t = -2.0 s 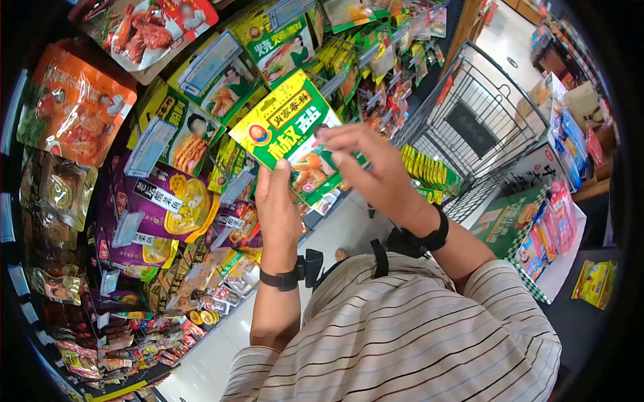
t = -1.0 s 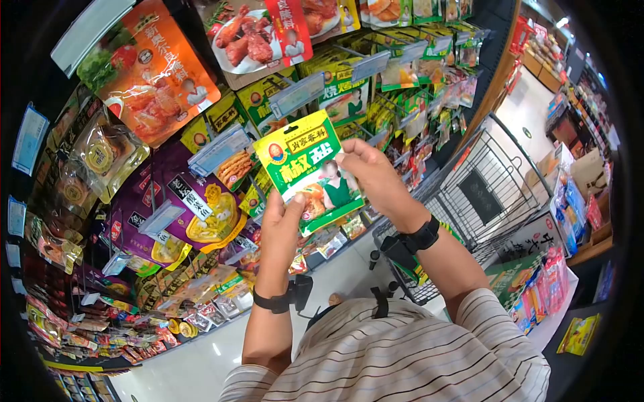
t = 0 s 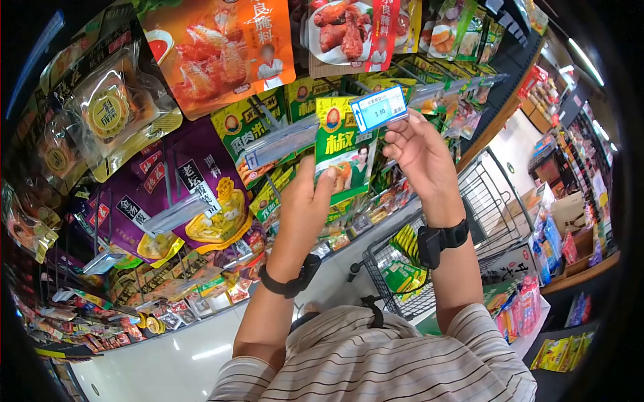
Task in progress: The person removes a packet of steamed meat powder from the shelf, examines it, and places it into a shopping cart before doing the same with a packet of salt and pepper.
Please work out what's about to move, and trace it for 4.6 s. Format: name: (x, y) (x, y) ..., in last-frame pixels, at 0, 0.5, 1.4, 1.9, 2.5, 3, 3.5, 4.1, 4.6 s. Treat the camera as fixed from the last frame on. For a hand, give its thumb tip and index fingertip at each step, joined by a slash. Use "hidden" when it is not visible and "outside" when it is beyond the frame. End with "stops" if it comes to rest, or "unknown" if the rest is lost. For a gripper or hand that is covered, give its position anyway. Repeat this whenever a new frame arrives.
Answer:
green and yellow salt and pepper packet: (345, 148) (348, 141) (337, 139) (315, 119) (320, 115) stops
left hand: (332, 168)/(330, 163) (337, 159)/(332, 153) (329, 155)/(324, 147) (309, 135)/(302, 142) (301, 155)/(289, 141) (373, 259)/(370, 266) (409, 286)/(404, 287) (404, 281)/(401, 281) (402, 278)/(398, 278)
right hand: (418, 118)/(402, 111) (413, 124)/(398, 117) (380, 113)/(369, 99) (344, 115)/(338, 99) (384, 160)/(365, 154) (420, 246)/(414, 250) (432, 252)/(431, 255) (424, 256)/(430, 259) (438, 254)/(439, 258)

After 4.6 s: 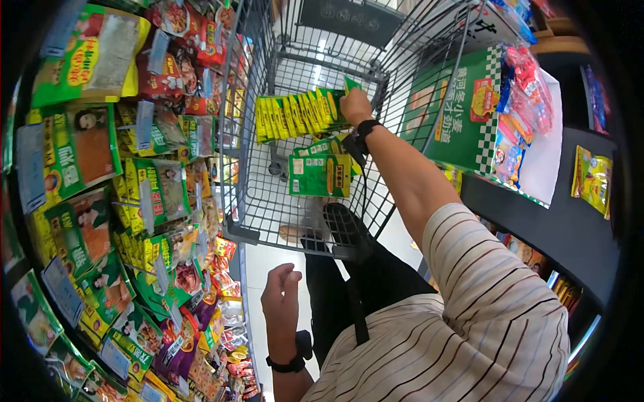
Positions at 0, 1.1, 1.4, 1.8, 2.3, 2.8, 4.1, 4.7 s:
green and yellow salt and pepper packet: (351, 92) outside outside outside outside outside outside outside
left hand: (292, 276)/(291, 268) outside/(187, 395) outside outside outside outside outside outside
right hand: (342, 96)/(349, 98) outside outside outside outside outside outside outside

